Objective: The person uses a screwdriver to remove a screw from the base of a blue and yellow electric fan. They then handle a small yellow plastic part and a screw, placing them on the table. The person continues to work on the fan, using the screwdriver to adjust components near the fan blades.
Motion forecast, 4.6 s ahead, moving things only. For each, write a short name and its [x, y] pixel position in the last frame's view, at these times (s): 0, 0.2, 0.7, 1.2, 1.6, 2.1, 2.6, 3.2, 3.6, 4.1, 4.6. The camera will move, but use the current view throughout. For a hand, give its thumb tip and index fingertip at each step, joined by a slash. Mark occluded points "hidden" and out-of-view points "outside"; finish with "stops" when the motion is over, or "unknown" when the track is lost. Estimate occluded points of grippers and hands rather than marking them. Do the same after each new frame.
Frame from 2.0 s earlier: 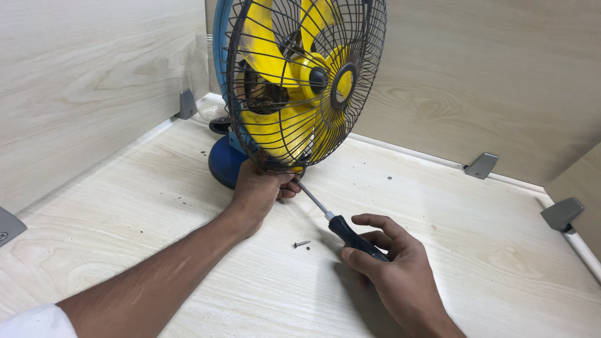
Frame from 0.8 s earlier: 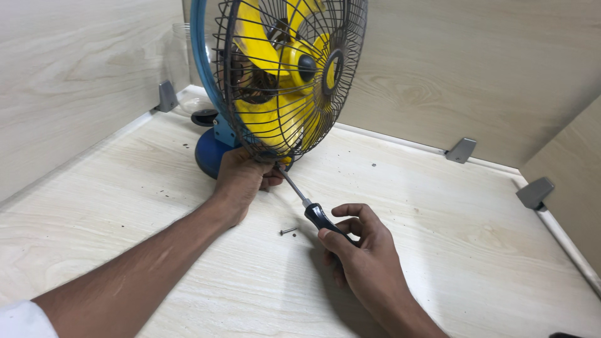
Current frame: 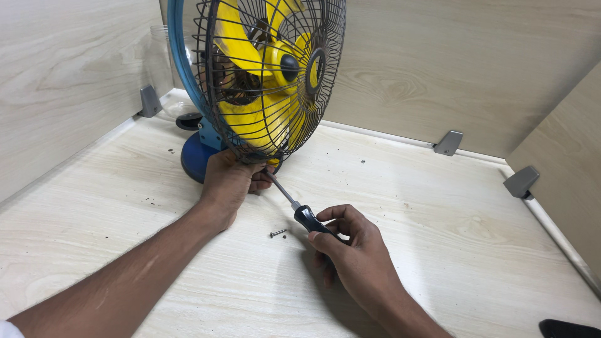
black-handled screwdriver: [303, 215] [304, 215] [306, 216] [310, 218] [312, 217] [319, 216] [348, 212] [361, 194] stops
small yellow plastic clip: [274, 161] [274, 161] [273, 163] [274, 172] [265, 172] [267, 176] [276, 185] [302, 191] [306, 196] stops
left hand: [264, 158]/[272, 158] [265, 158]/[272, 160] [269, 161]/[272, 162] [271, 173]/[260, 154] [264, 173]/[264, 169] [266, 180]/[268, 177] [279, 190]/[280, 188] [304, 203]/[299, 188] [298, 202]/[298, 199] [307, 207]/[308, 202] [303, 204]/[304, 200]
right hand: [311, 234]/[316, 225] [312, 234]/[315, 228] [311, 236]/[318, 228] [320, 237]/[322, 230] [325, 237]/[327, 227] [336, 237]/[333, 224] [362, 232]/[358, 208] [309, 191]/[300, 208] [314, 202]/[308, 205] [318, 199]/[313, 206] [314, 205]/[308, 209]

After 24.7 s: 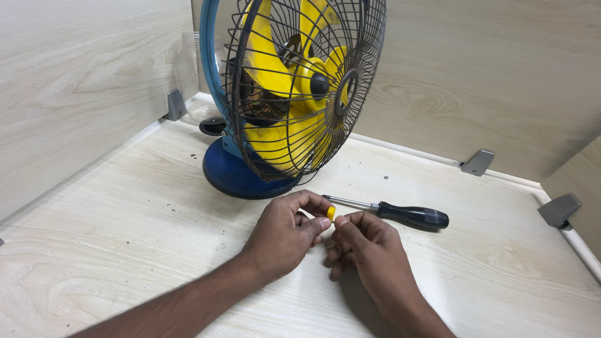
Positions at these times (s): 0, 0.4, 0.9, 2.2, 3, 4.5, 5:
small yellow plastic clip: [331, 213] [333, 212] [330, 213] [331, 213] [330, 211] [317, 219] [330, 217]
left hand: [328, 222]/[331, 214] [329, 220]/[333, 214] [329, 222]/[332, 214] [330, 222]/[333, 214] [328, 220]/[329, 211] [318, 228]/[317, 221] [328, 220]/[329, 215]
right hand: [338, 217]/[332, 233] [341, 215]/[331, 236] [342, 215]/[331, 235] [338, 220]/[333, 230] [344, 216]/[333, 233] [359, 215]/[370, 222] [337, 214]/[349, 214]

